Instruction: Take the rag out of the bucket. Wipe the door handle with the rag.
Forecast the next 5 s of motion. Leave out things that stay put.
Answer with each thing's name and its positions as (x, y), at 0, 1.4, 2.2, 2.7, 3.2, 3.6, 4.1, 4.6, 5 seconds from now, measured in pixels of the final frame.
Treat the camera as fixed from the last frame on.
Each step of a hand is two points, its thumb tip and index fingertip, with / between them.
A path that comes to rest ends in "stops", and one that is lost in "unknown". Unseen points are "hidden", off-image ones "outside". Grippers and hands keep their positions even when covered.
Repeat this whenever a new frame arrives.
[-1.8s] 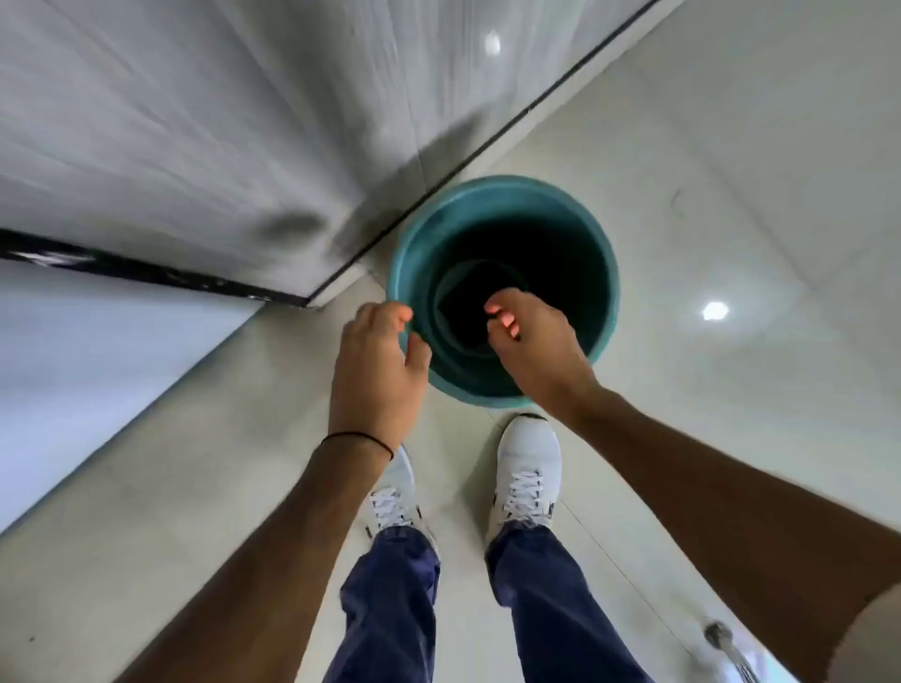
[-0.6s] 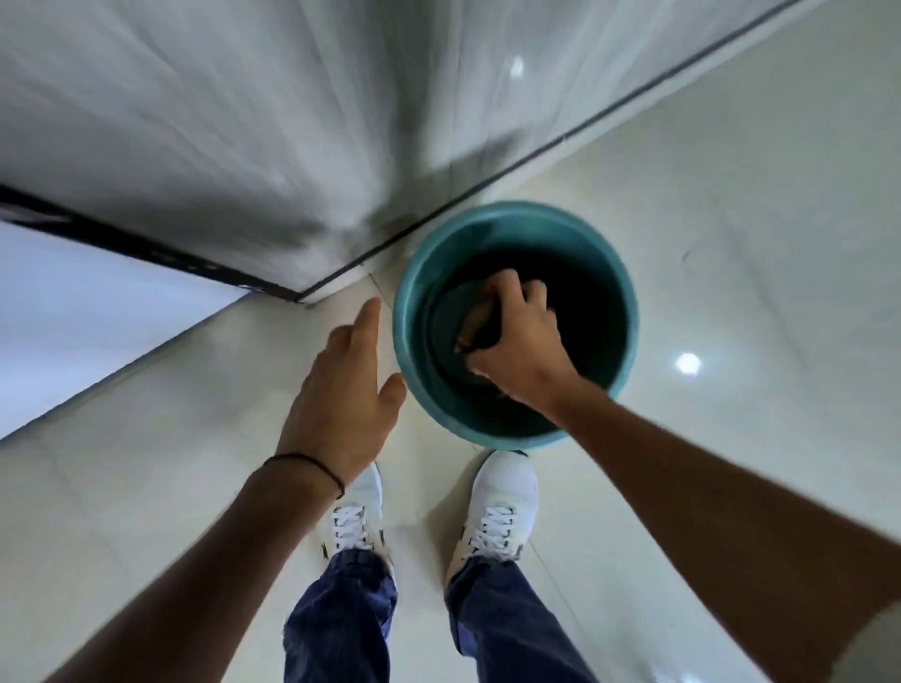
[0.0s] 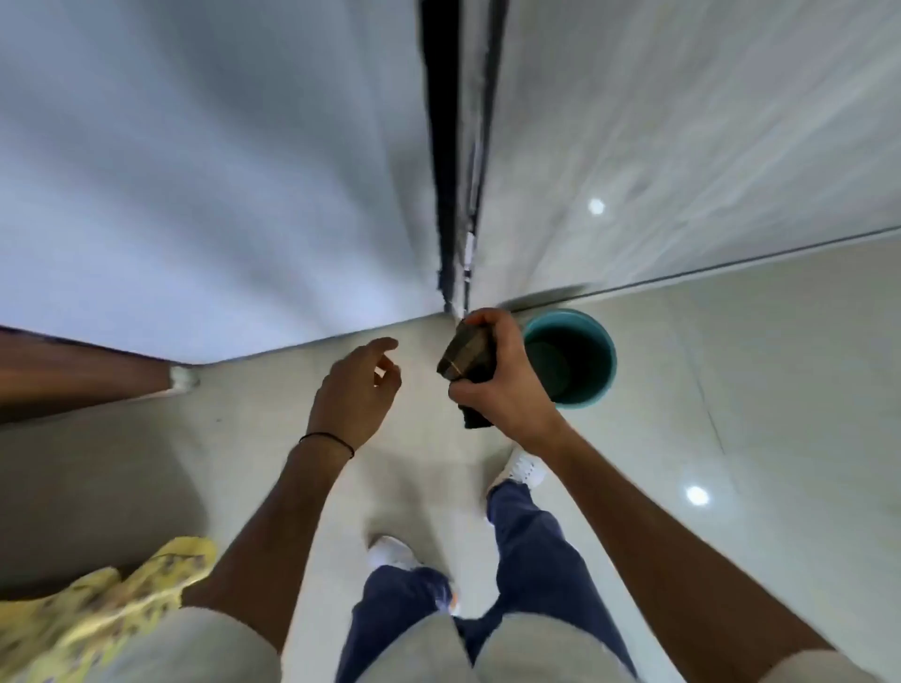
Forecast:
dark brown checked rag: (470, 363) outside outside outside outside outside outside outside outside
left hand: (394, 367)/(398, 344) outside outside outside outside outside outside outside outside
right hand: (450, 392)/(465, 326) outside outside outside outside outside outside outside outside

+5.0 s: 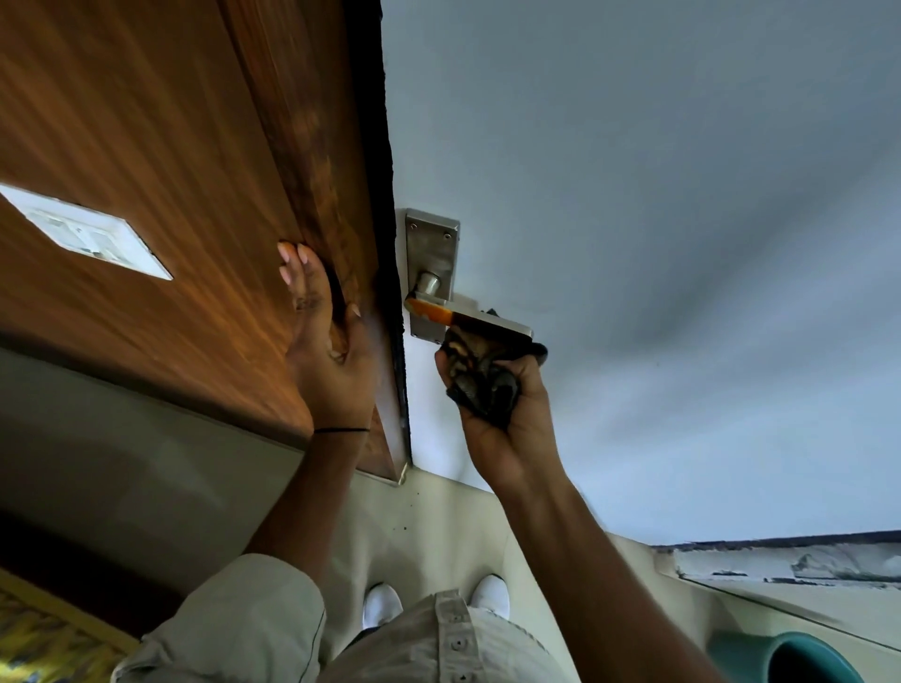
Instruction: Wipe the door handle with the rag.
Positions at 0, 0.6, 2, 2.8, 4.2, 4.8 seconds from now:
dark brown checked rag: (486, 370) (412, 356) (442, 265) (459, 310) (426, 293) (467, 334)
left hand: (351, 303)/(306, 261) (353, 305)/(304, 256) (313, 318)/(294, 264) (427, 317)/(412, 285) (397, 288)/(395, 293) (449, 331)/(474, 307)
right hand: (485, 363)/(481, 329) (415, 348)/(406, 321) (434, 302)/(432, 258) (482, 340)/(462, 275) (555, 309)/(524, 322) (561, 313)/(546, 318)

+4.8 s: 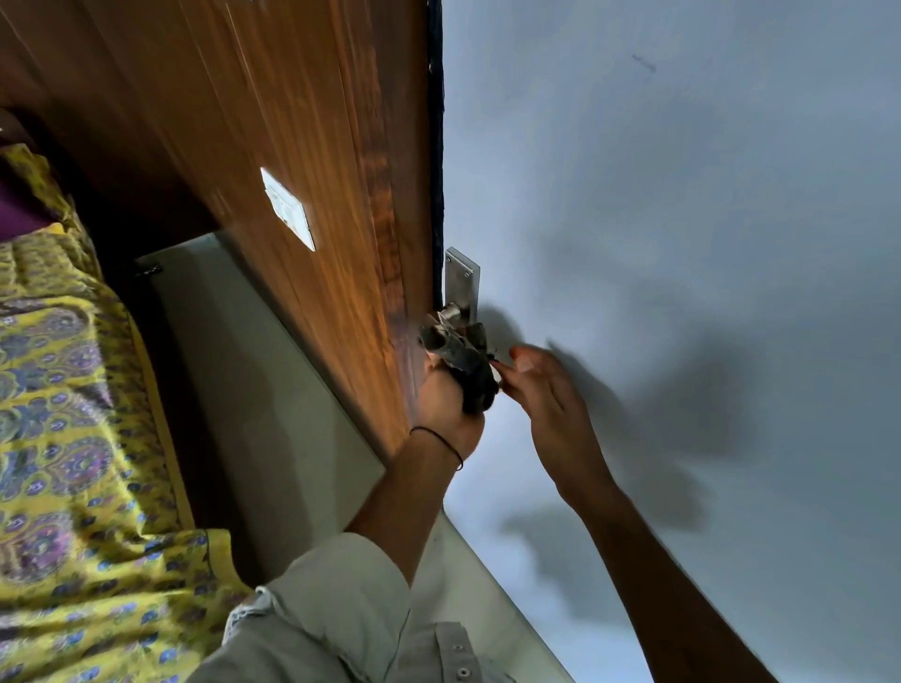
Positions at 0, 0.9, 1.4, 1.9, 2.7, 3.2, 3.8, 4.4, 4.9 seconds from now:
dark brown checked rag: (463, 360) (451, 312) (477, 340) (483, 387) (476, 382) (491, 398) (426, 325) (442, 312) (470, 362)
left hand: (450, 351)/(477, 340) (427, 286)/(427, 292) (440, 322)/(439, 336) (463, 366)/(481, 359) (454, 366)/(449, 345) (466, 379)/(470, 358) (403, 319)/(397, 300) (443, 280)/(454, 299) (432, 351)/(440, 352)

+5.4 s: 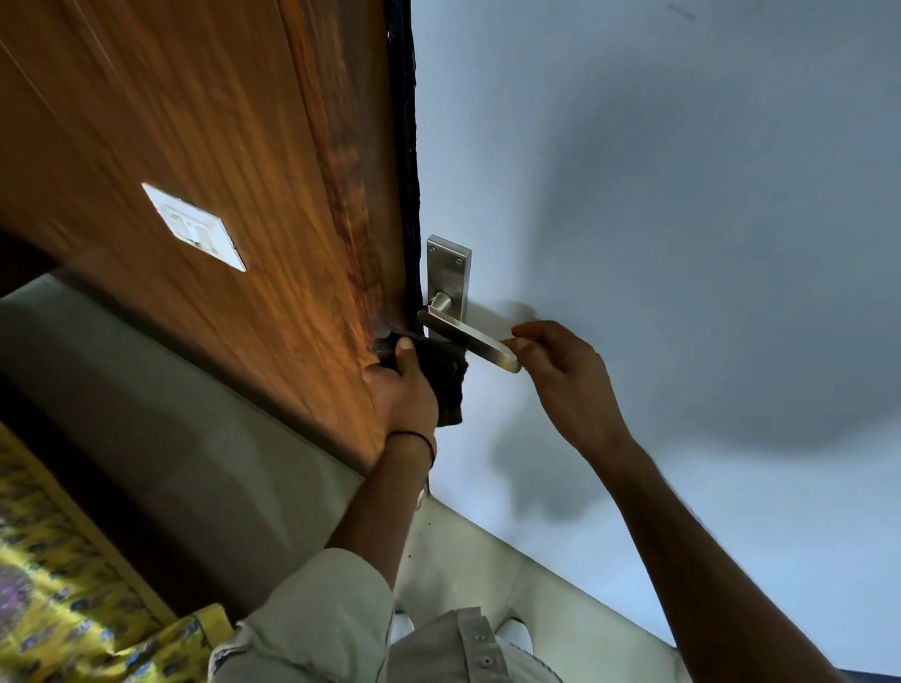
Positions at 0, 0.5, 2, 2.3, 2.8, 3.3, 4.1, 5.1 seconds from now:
dark brown checked rag: (434, 370) (453, 357) (445, 334) (506, 362) (481, 350) (452, 334) (497, 365) (515, 362)
left hand: (403, 342)/(369, 349) (427, 337)/(437, 332) (387, 286)/(392, 305) (474, 338)/(478, 347) (427, 339)/(448, 344) (426, 334)/(441, 350) (406, 321)/(427, 298) (403, 338)/(428, 300)
right hand: (524, 338)/(509, 335) (512, 354)/(494, 344) (529, 339)/(502, 336) (542, 327)/(514, 323) (508, 365)/(501, 323) (478, 338)/(481, 305) (520, 386)/(528, 362) (530, 367)/(513, 368)

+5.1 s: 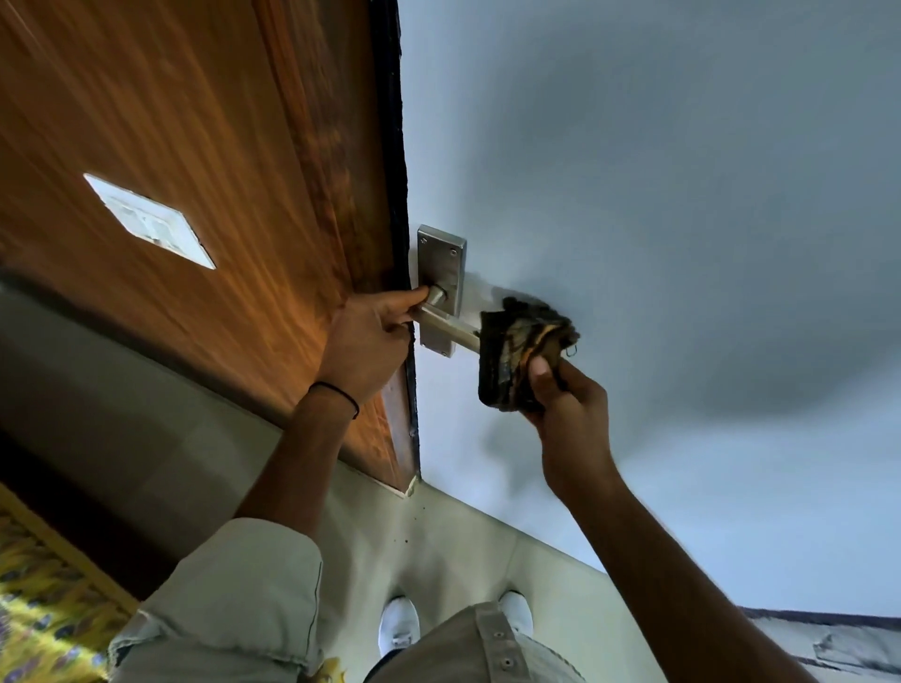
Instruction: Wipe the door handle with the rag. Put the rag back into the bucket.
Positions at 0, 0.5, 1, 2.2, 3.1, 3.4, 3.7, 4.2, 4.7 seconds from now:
dark brown checked rag: (520, 355) (505, 363) (462, 349) (468, 327) (547, 439) (643, 620) outside outside outside
left hand: (399, 334)/(424, 291) (391, 337)/(427, 289) (385, 329)/(428, 286) (402, 320)/(430, 288) (435, 387)/(443, 369) (693, 604)/(654, 598) outside outside outside
right hand: (535, 360)/(518, 360) (471, 391)/(469, 354) (439, 377)/(440, 331) (509, 329)/(486, 315) (600, 482)/(566, 448) (713, 673)/(691, 569) outside outside outside

